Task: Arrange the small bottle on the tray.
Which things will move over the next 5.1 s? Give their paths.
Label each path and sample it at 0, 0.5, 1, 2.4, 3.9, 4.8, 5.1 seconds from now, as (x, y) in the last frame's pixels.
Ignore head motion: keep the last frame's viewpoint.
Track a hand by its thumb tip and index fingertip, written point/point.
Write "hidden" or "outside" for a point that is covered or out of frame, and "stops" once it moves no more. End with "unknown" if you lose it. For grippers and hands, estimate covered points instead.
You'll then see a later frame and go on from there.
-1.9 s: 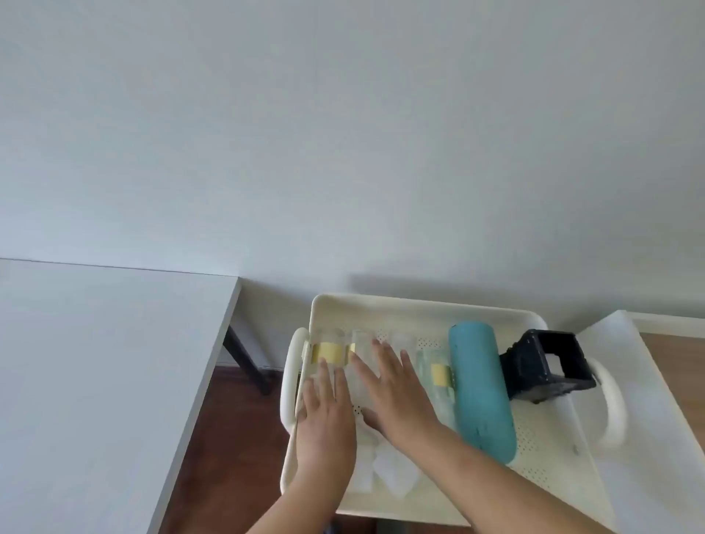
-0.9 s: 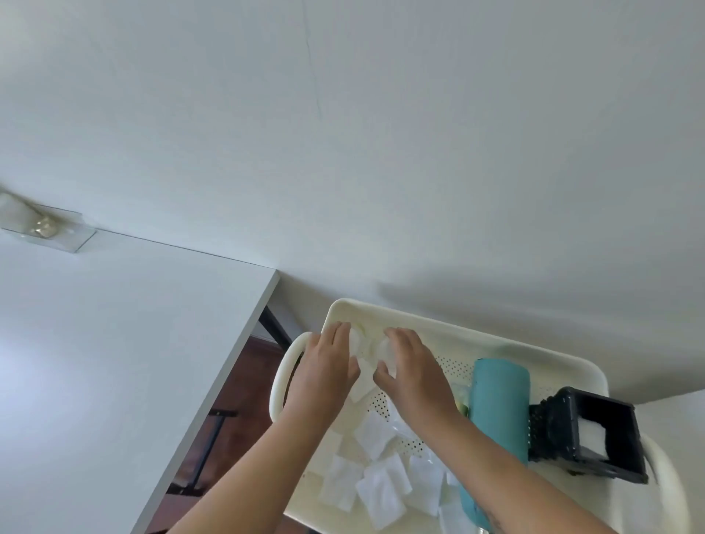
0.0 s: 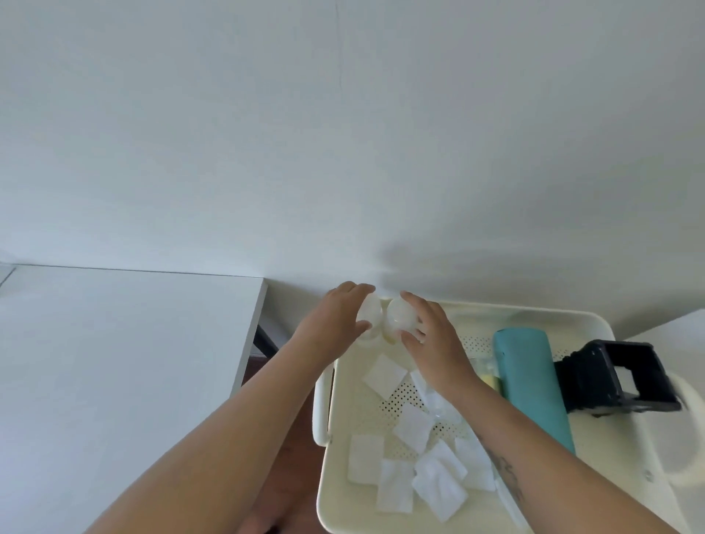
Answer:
small clear bottle with white cap: (443, 404) (443, 404) (454, 380) (466, 332) (443, 322) (437, 323) (437, 323)
small greenish bottle with white cap: (486, 381) (486, 386) (485, 390) (487, 341) (473, 328) stops
left hand: (368, 320)/(372, 283) (405, 333)/(402, 289) (456, 420)/(431, 384) (460, 338)/(458, 317) (444, 327)/(451, 290) (505, 374)/(512, 344) (535, 439)/(528, 393)
right hand: (401, 331)/(399, 293) (446, 346)/(454, 307) (473, 430)/(483, 393) (482, 343)/(482, 315) (475, 339)/(472, 301) (531, 414)/(537, 383) (554, 444)/(577, 409)

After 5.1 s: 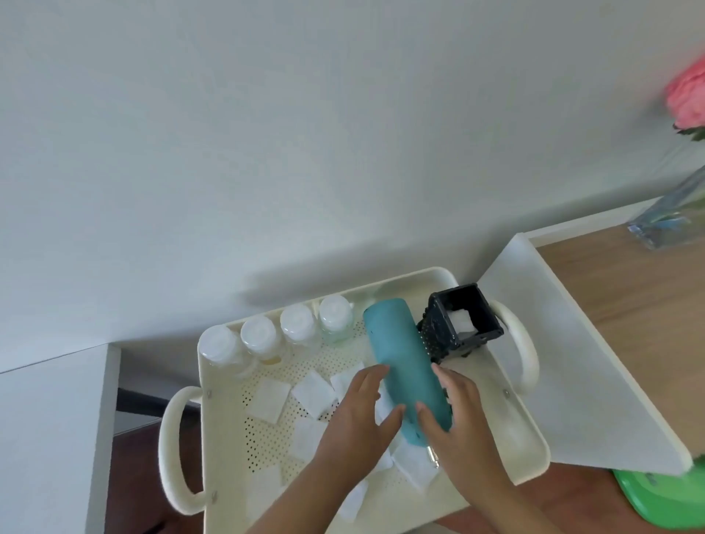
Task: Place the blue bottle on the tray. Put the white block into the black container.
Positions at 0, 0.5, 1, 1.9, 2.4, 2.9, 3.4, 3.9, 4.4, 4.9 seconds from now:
large blue bottle with gold cap: (405, 369) (408, 371) (400, 351) (386, 304) (381, 302) (381, 295) stops
white square cotton pad: (269, 400) (269, 400) (269, 400) (269, 400) (269, 400) (269, 400) (269, 400) (274, 394) (275, 395) (276, 415)
left hand: (404, 406)/(392, 365) (411, 406)/(389, 370) (382, 361)/(376, 344) (372, 287)/(362, 271) (376, 291)/(364, 255) (317, 306)/(316, 303) (270, 399)/(268, 393) (259, 393)/(250, 385) (265, 394)/(263, 391) (261, 409)/(255, 404)
right hand: (420, 404)/(431, 364) (425, 400)/(433, 365) (439, 360)/(421, 335) (388, 298)/(396, 250) (384, 291)/(391, 250) (400, 320)/(406, 305) (325, 389)/(325, 376) (309, 391)/(319, 374) (316, 380)/(326, 384) (324, 389)/(325, 396)

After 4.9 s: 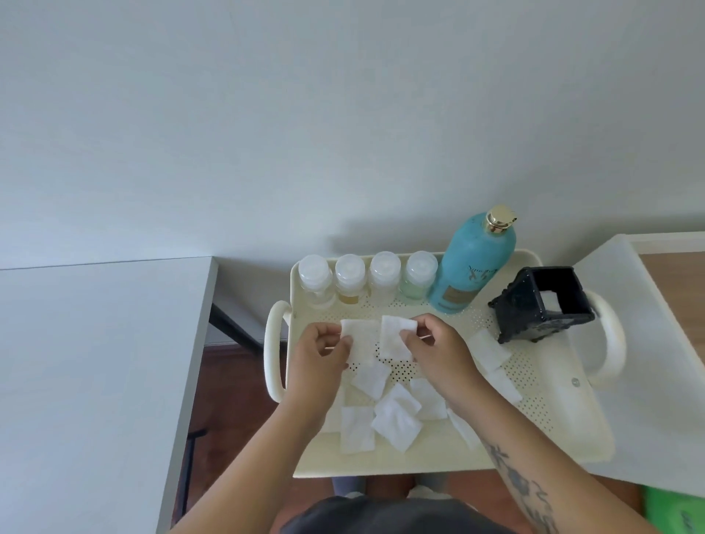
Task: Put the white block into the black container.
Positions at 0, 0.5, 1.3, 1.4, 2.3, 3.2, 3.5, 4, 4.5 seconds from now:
white square cotton pad: (359, 340) (377, 331) (506, 317) (506, 319) (519, 310) (566, 286) (549, 293) stops
white square cotton pad: (398, 337) (429, 336) (581, 289) (582, 290) (586, 288) hidden hidden hidden hidden
left hand: (346, 333)/(341, 328) (364, 328)/(362, 325) (488, 317)/(488, 314) (489, 318)/(487, 315) (505, 307)/(505, 304) (496, 309)/(491, 307) (522, 319)/(517, 295) (553, 324)/(541, 290) (532, 328)/(519, 301)
right hand: (404, 330)/(404, 336) (438, 329)/(435, 334) (564, 280)/(572, 277) (563, 282)/(573, 282) (569, 298)/(557, 309) (586, 272)/(584, 275) (565, 283)/(567, 285) (566, 302)/(557, 303) (570, 298)/(559, 307)

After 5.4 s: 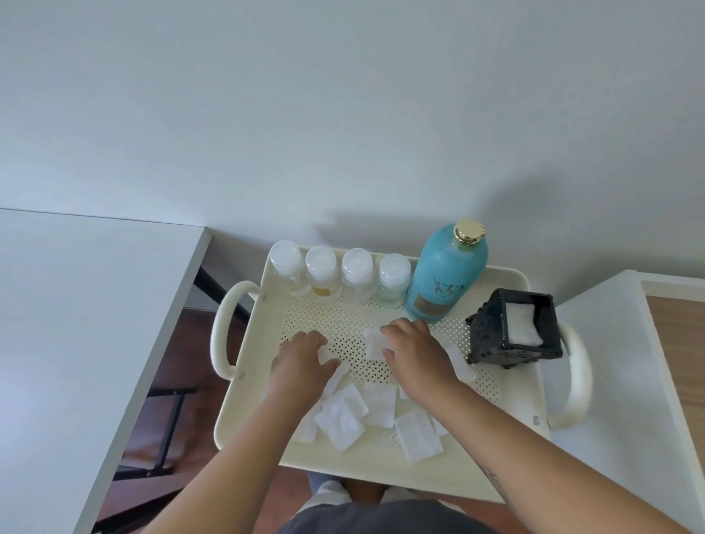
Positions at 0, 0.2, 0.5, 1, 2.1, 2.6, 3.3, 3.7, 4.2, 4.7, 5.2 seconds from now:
white square cotton pad: (377, 344) (378, 344) (377, 342) (424, 325) (519, 320) hidden hidden hidden hidden hidden hidden
white square cotton pad: (334, 372) (333, 372) (330, 367) (366, 335) (479, 331) (511, 327) (529, 321) (526, 322) (522, 319) (535, 319) hidden
white square cotton pad: (415, 382) (415, 382) (415, 382) (415, 382) (415, 382) (415, 382) (415, 382) (415, 382) (416, 381) (485, 342) (534, 320)
left hand: (336, 357)/(323, 341) (329, 364)/(320, 346) (323, 363)/(324, 348) (360, 329)/(356, 335) (464, 322)/(467, 322) (494, 315)/(493, 318) (432, 346)/(430, 340) (421, 368)/(418, 349) (416, 361)/(415, 355) (481, 326)/(480, 320) (496, 323)/(491, 313)
right hand: (387, 345)/(384, 329) (390, 339)/(384, 329) (383, 338)/(385, 333) (433, 326)/(434, 328) (534, 335)/(525, 337) (549, 320)/(536, 323) (542, 314)/(541, 319) (551, 322)/(554, 314) (510, 330)/(510, 344) (536, 326)/(532, 325) (555, 318)/(556, 317)

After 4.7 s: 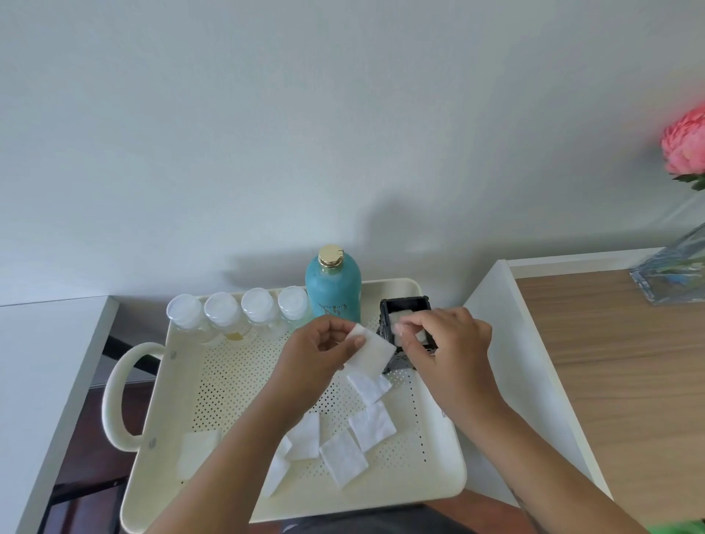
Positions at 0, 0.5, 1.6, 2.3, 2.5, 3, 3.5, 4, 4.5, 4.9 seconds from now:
white square cotton pad: (369, 351) (404, 322) (407, 320) (404, 321) (402, 321) (401, 328) hidden hidden hidden hidden
white square cotton pad: (369, 384) (369, 384) (374, 382) (368, 376) (364, 364) (365, 330) (362, 335) (404, 320) stops
white square cotton pad: (304, 436) (304, 436) (304, 436) (304, 436) (304, 436) (304, 436) (304, 436) (304, 436) (305, 436) (306, 414)
white square cotton pad: (344, 458) (344, 458) (344, 458) (344, 458) (344, 458) (344, 458) (344, 458) (344, 458) (344, 458) (333, 447)
left hand: (361, 338)/(360, 332) (376, 332)/(371, 324) (365, 372)/(358, 356) (356, 367)/(355, 361) (351, 360)/(349, 354) (363, 332)/(365, 327) (359, 333)/(361, 325) (311, 392)/(309, 381) (309, 419)/(307, 407) (306, 394)/(304, 392)
right hand: (401, 328)/(400, 328) (418, 317)/(419, 316) (423, 326)/(431, 320) (392, 335)/(405, 336) (392, 335)/(405, 339) (377, 335)/(382, 316) (375, 336)/(377, 336) (418, 312)/(418, 315) (419, 318)/(422, 303) (394, 339)/(401, 339)

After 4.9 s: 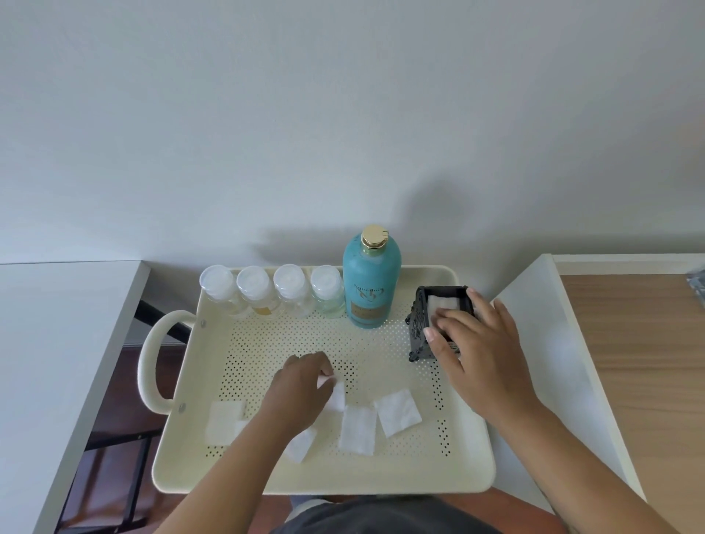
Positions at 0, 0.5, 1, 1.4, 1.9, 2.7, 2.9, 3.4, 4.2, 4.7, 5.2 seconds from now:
white square cotton pad: (333, 394) (356, 342) (394, 347) (443, 312) (442, 315) (440, 318) (443, 321) (443, 321) hidden hidden hidden
white square cotton pad: (358, 429) (352, 408) stops
white square cotton pad: (301, 444) (301, 444) (301, 444) (301, 444) (295, 444) (301, 417) (319, 400) (374, 388) (448, 317) (444, 312) (440, 321)
white square cotton pad: (305, 418) (305, 418) (305, 418) (305, 418) (305, 418) (305, 418) (305, 418) (307, 410) (308, 398) (305, 402) (327, 377)
left hand: (334, 375)/(331, 372) (343, 327)/(345, 328) (391, 331)/(390, 325) (318, 362)/(314, 354) (296, 425)/(297, 405) (301, 410)/(292, 409) (317, 389)/(310, 392) (355, 385)/(350, 387) (310, 400)/(303, 370) (302, 402)/(297, 394) (326, 369)/(325, 374)
right hand: (433, 328)/(437, 328) (432, 329)/(433, 323) (396, 337)/(397, 340) (454, 303)/(458, 305) (459, 308)/(460, 305) (435, 332)/(439, 326) (389, 360)/(391, 345) (386, 373)/(384, 379) (458, 296)/(464, 297) (426, 337)/(434, 328) (425, 337)/(430, 316)

